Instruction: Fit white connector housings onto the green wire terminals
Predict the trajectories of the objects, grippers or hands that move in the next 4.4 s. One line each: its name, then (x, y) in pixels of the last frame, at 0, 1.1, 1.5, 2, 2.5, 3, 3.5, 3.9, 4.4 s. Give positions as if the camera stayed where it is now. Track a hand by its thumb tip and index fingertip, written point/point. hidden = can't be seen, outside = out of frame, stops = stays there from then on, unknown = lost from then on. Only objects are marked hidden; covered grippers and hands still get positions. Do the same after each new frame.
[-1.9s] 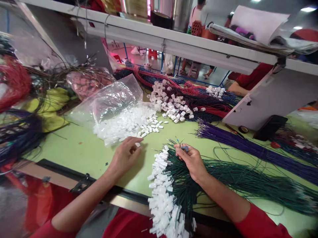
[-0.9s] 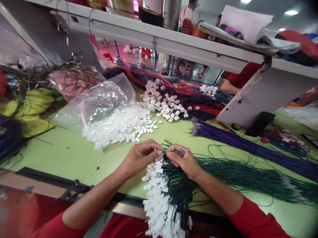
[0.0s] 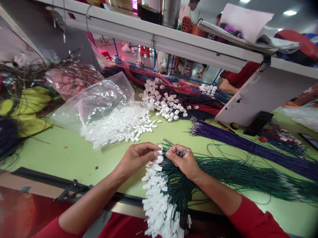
white connector housing: hidden hidden (156, 143) (163, 151) (162, 151) (163, 154) (163, 156) (163, 159) hidden
left hand: (160, 154)/(161, 151) (138, 141)/(139, 146) (159, 143)/(158, 142) (163, 150)/(161, 148) (162, 152)/(160, 149) (163, 157)/(160, 156) (162, 160)/(159, 158) (162, 161)/(161, 161) (125, 143)/(129, 144)
right hand: (166, 153)/(169, 157) (167, 157)/(169, 149) (171, 152)/(173, 153) (173, 153)/(176, 154) (170, 157)/(173, 159) (169, 158)/(171, 160) (168, 159)/(170, 161) (167, 159)/(169, 161) (169, 157)/(172, 153)

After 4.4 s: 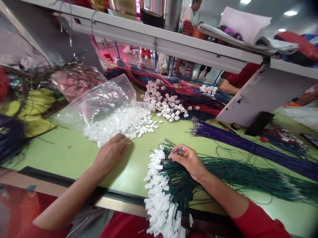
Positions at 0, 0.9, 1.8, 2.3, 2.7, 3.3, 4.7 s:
few green wires with blue terminals: (179, 151) (179, 154) (179, 159) (183, 152) (176, 152) (173, 152) (181, 154)
white connector housing: hidden (151, 146) (163, 155) hidden hidden hidden hidden
white connector housing: hidden hidden (136, 143) (138, 142) (140, 142) (163, 147) (165, 148)
left hand: (127, 143)/(131, 145) (149, 145)/(149, 145) (162, 155)/(162, 152) (145, 147)/(147, 141) (139, 144)/(142, 143) (164, 146)/(169, 143) (164, 147)/(163, 145)
right hand: (170, 157)/(173, 153) (170, 154)/(172, 159) (170, 159)/(171, 163) (174, 151)/(174, 152) (172, 156)/(174, 154) (169, 154)/(172, 156) (175, 152)/(175, 155)

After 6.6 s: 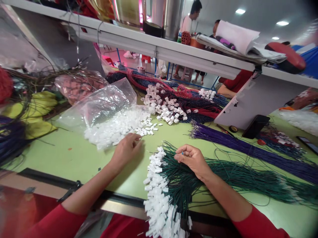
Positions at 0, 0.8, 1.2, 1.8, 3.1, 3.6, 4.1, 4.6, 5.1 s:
few green wires with blue terminals: (182, 153) (177, 157) (178, 157) (175, 159) (175, 163) (176, 162) (176, 161) hidden hidden
white connector housing: hidden (141, 140) (150, 140) (166, 155) (171, 161) (171, 160) (172, 160) (167, 161) (167, 161)
left hand: (142, 141)/(141, 141) (144, 140)/(143, 139) (150, 142)/(150, 139) (165, 156)/(165, 153) (174, 164)/(170, 157) (173, 165)/(168, 158) (175, 163)/(170, 157) (168, 165)/(166, 162) (167, 163)/(165, 161)
right hand: (174, 156)/(177, 154) (174, 159)/(174, 159) (174, 158)/(174, 159) (175, 161)/(176, 165) (173, 165)/(175, 168) (174, 164)/(175, 167) (176, 163)/(177, 167) (199, 154)/(198, 155) (207, 166)/(206, 168)

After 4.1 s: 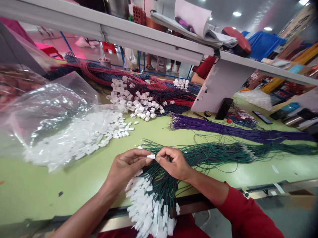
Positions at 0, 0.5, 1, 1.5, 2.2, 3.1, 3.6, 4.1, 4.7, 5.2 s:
white connector housing: hidden hidden hidden hidden hidden (137, 137) (144, 144) (147, 149) (150, 152) (149, 154)
left hand: (153, 159)/(149, 155) (148, 163)/(146, 161) (146, 162)/(145, 159) (143, 164)/(146, 162) (127, 152)/(131, 150) (138, 139)/(139, 134) (147, 146)/(145, 140) (148, 150)/(147, 146) (151, 153)/(150, 148) (152, 157)/(150, 152)
right hand: (156, 158)/(158, 163) (178, 144)/(178, 145) (189, 153)/(188, 154) (191, 154)/(190, 155) (147, 143)/(152, 143) (151, 145)/(155, 147) (153, 150)/(156, 152) (156, 152)/(157, 155) (155, 154)/(157, 156) (152, 155)/(156, 157)

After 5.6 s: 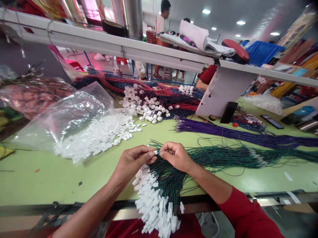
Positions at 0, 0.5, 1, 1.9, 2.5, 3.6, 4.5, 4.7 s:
left hand: (158, 154)/(155, 151) (159, 155)/(156, 150) (154, 153)/(155, 150) (157, 158)/(155, 154) (156, 155)/(153, 151) (158, 158)/(156, 155) (151, 139)/(150, 134) (150, 147)/(150, 144)
right hand: (158, 154)/(161, 156) (158, 154)/(161, 155) (161, 154)/(162, 156) (160, 156)/(162, 158) (161, 154)/(162, 156) (160, 159)/(161, 161) (200, 166)/(189, 149) (200, 164)/(191, 152)

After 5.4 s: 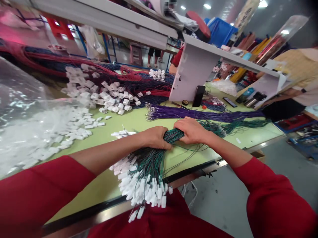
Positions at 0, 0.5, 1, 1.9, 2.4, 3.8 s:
bundle of green wires: (174, 136) (174, 135) (178, 139) (174, 148) (174, 147) (183, 141)
black tape roll: (185, 102) (185, 102) (185, 102) (185, 102) (185, 103) (178, 151)
left hand: (172, 149)/(169, 141) (159, 148)/(160, 145) (168, 155)/(167, 127) (157, 156)/(160, 153) (157, 158)/(161, 153) (173, 147)/(169, 151)
right hand: (176, 137)/(177, 135) (192, 152)/(195, 124) (170, 144)/(167, 138) (186, 106)/(184, 106) (187, 104)/(186, 104) (180, 158)/(178, 157)

